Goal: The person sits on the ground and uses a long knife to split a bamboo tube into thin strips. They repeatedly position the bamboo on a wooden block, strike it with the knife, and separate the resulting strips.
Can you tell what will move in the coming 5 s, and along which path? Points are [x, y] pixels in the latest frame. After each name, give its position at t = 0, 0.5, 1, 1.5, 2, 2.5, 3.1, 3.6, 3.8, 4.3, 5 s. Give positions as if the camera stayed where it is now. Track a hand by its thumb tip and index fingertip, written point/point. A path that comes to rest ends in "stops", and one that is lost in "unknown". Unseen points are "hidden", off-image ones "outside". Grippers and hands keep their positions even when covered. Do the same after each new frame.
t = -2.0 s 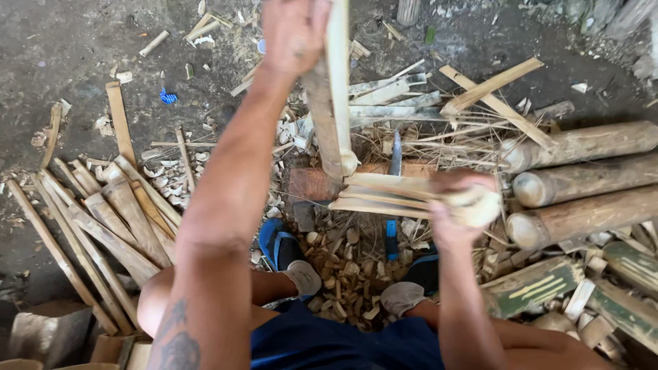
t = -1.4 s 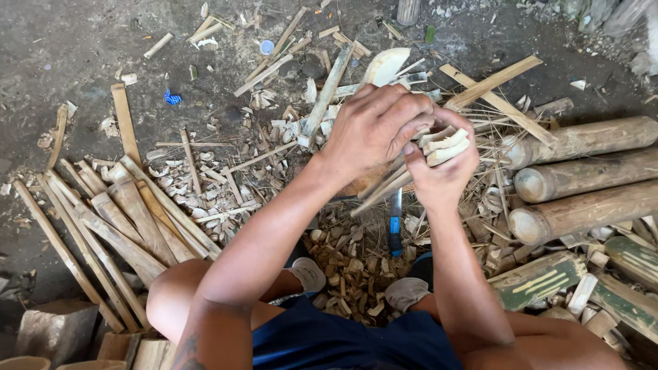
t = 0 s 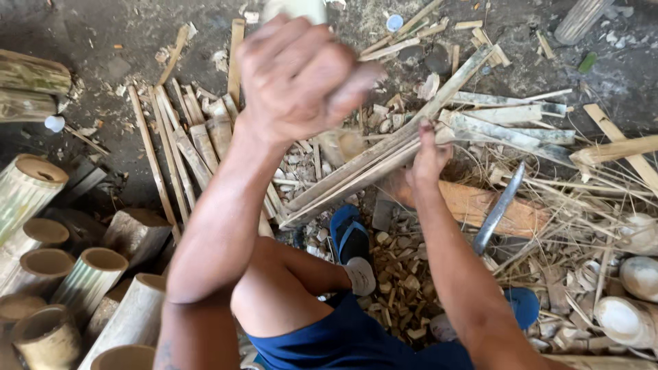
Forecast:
long knife with blue handle: [496, 216] [496, 216] [496, 216] [496, 216] [496, 216] [496, 216] [496, 216] [496, 216] [496, 216] outside outside
split bamboo tube section: [324, 128] [300, 41] [516, 181] [512, 175] [466, 167] [550, 168] [497, 155] [455, 87] [469, 118] [557, 180] [564, 188]
bundle of bamboo strips: [365, 173] [378, 186] stops
pale bamboo strip: hidden hidden hidden hidden [621, 310] outside outside [433, 184] [420, 204] stops
left hand: [387, 72]/[363, 80] [369, 91]/[349, 100] [634, 164]/[601, 140] [637, 77]/[613, 75] [543, 70]/[502, 86] [613, 105]/[595, 110] [557, 63]/[545, 73] [394, 12]/[401, 38] [411, 89]/[428, 85] [567, 144]/[550, 116] [578, 202]/[576, 172]
right hand: [418, 124]/[423, 126] [402, 118]/[407, 102] [518, 177]/[533, 163] [562, 178]/[582, 176] outside [604, 155]/[605, 152] [618, 171]/[623, 167] [501, 132]/[511, 118] [468, 205]/[490, 203] [494, 247]/[514, 238] [606, 252]/[648, 214]

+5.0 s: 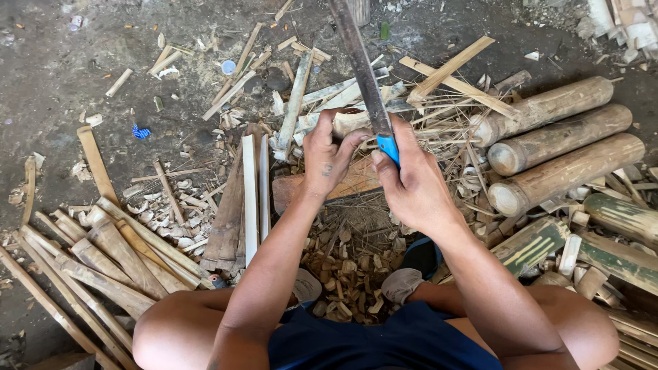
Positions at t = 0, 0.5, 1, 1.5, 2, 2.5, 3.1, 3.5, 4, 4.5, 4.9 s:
long knife with blue handle: [368, 87] [387, 59] [307, 80] [321, 134] [312, 152] [317, 166] [363, 94] [375, 105] [336, 106] [285, 76] [326, 131]
split bamboo tube section: [350, 125] [362, 108] [331, 128] [328, 129] [312, 112] [306, 114] [383, 120] [362, 108] [285, 112] [312, 127] [359, 150]
left hand: [365, 129]/[347, 110] [358, 138]/[348, 124] outside [289, 83]/[269, 100] [309, 121]/[291, 113] [302, 115]/[278, 94] [417, 59]/[397, 47] [369, 96]/[350, 94] [250, 81]/[246, 86] [293, 91]/[258, 70] [182, 106]/[155, 95]
right hand: [379, 155]/[384, 115] [400, 138]/[408, 116] [377, 145]/[381, 119] [364, 172]/[367, 166] [337, 187]/[336, 182] [335, 189]/[334, 178] [400, 163]/[399, 156] [371, 171]/[374, 166] [374, 175]/[385, 173] [313, 124]/[340, 101] [367, 141]/[380, 121]

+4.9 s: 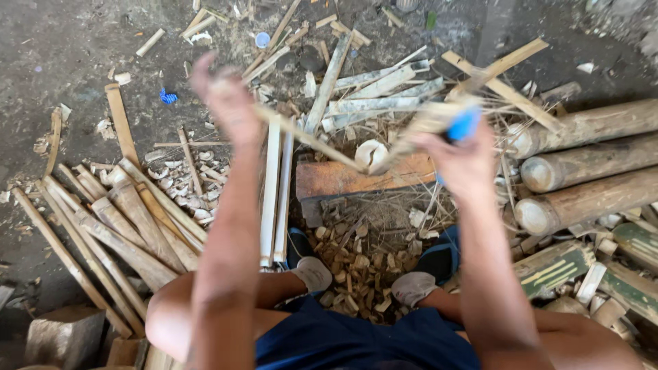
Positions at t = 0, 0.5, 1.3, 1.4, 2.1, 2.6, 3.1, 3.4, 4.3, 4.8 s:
long knife with blue handle: [471, 98] [519, 69] [454, 86] [437, 95] [413, 90] [400, 72] [411, 73] [398, 55] [363, 135] [398, 119]
split bamboo tube section: [406, 139] [451, 158] [403, 123] [391, 117] [394, 125] [398, 119] [403, 115] [390, 121] [395, 133] [461, 66]
bamboo slat with node: [298, 132] [315, 87] [247, 163] stops
left hand: [229, 69]/[205, 53] [313, 103]/[321, 68] [394, 142]/[396, 100] [385, 145]/[383, 91] [402, 159]/[397, 97] [408, 150]/[393, 92] [398, 152]/[380, 94] [379, 59]/[357, 1] [369, 67]/[333, 90] [384, 38]/[354, 49]
right hand: [415, 131]/[433, 111] [473, 142]/[475, 139] [413, 140]/[431, 116] [423, 156]/[459, 112] [423, 175]/[419, 148] [436, 167]/[450, 152] [450, 153]/[463, 143] [449, 145]/[459, 134] [409, 175]/[410, 164] [426, 177]/[423, 154]

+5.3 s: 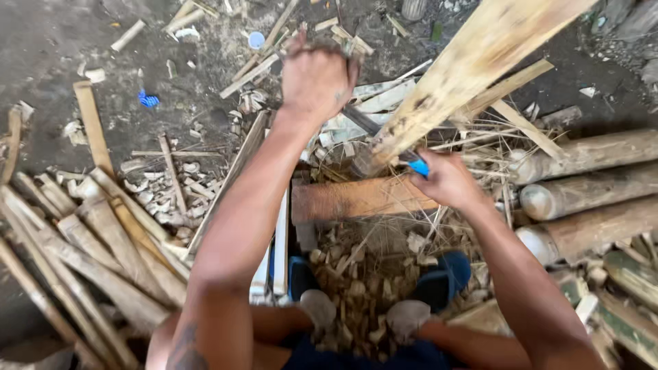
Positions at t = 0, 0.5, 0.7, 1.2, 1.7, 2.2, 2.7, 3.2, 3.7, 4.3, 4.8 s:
long knife with blue handle: [368, 125] [368, 196] [366, 194] [360, 190] [365, 197] [367, 188] [397, 146] [347, 200] [356, 191] [398, 151] [439, 116]
split bamboo tube section: [452, 77] [399, 105] [402, 106] [382, 121] [417, 144] [395, 123] [416, 120] [327, 140] [401, 124] [429, 132] [387, 176]
left hand: [350, 90]/[336, 93] [381, 105]/[359, 64] [400, 87]/[401, 65] [403, 67]/[384, 62] [421, 120]/[460, 122] [378, 88]/[431, 87] [413, 85]/[460, 82] [292, 76]/[324, 79] [397, 75]/[436, 78] [422, 89]/[465, 81] [380, 121]/[416, 117]
right hand: [420, 203]/[416, 197] [374, 212]/[381, 199] [367, 212]/[376, 199] [363, 211]/[371, 198] [368, 214]/[375, 204] [362, 203]/[370, 195] [408, 184]/[407, 169] [339, 221]/[342, 221] [352, 214]/[356, 216] [407, 190]/[419, 169] [458, 178]/[465, 168]

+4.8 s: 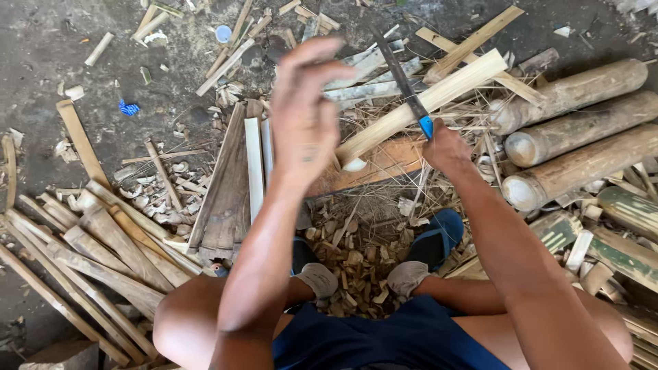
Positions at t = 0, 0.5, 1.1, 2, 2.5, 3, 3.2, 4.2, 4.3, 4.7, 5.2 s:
long knife with blue handle: [404, 87] [401, 103] [348, 183] [351, 187] [389, 54] [357, 193] [353, 162] [315, 111] [315, 114] [342, 154] [315, 136]
split bamboo tube section: [331, 144] [309, 135] [323, 145] [304, 118] [328, 143] [324, 144] [327, 140] [299, 132] [307, 138] [304, 140] [299, 139]
yellowish bamboo slat: [422, 106] [377, 84] stops
left hand: [316, 93]/[343, 83] [280, 76]/[285, 63] [291, 55]/[245, 20] [254, 33]/outside [312, 51]/[273, 7] [305, 50]/[280, 13] [297, 45]/[273, 5] [292, 95]/[282, 89] [304, 103]/[291, 97] [295, 100]/[289, 96] [267, 104]/[265, 100]
right hand: [432, 145]/[438, 134] [405, 149]/[414, 139] [353, 189]/[357, 180] [349, 201]/[358, 191] [389, 107]/[384, 97] [368, 210]/[369, 207] [366, 187]/[365, 183] [365, 198]/[357, 197] [365, 197]/[352, 198] [364, 200]/[366, 211] [344, 199]/[339, 201]

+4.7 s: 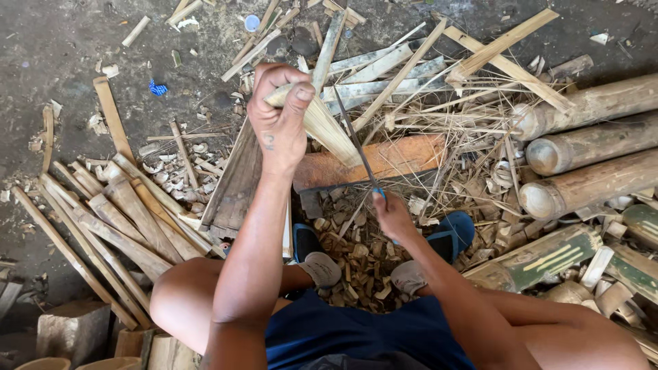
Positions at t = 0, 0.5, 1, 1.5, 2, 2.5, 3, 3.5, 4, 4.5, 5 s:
long knife with blue handle: [357, 144] [331, 123] [335, 120] [361, 173] [325, 104] [365, 164] [374, 169] [328, 130] [340, 135] [359, 151] [359, 164]
split bamboo tube section: [319, 123] [314, 122] [325, 121] [312, 122] [315, 111] [283, 88] [304, 82] [293, 117] [302, 128] [309, 110] [313, 111]
left hand: [313, 82]/[308, 78] [285, 84]/[284, 80] [323, 94]/[305, 67] [325, 96]/[294, 81] [321, 64]/[288, 63] [324, 113]/[306, 102] [328, 112]/[318, 102] [263, 79]/[276, 66] [281, 85]/[293, 83] [318, 93]/[283, 52] [322, 86]/[272, 48]
right hand: [375, 192]/[376, 204] [354, 189]/[349, 190] [369, 188]/[362, 200] [369, 193]/[368, 208] [350, 180]/[347, 186] [374, 192]/[375, 208] [383, 198]/[380, 212] [357, 195]/[352, 201] [370, 191]/[370, 206] [379, 187]/[376, 203] [369, 188]/[370, 205]

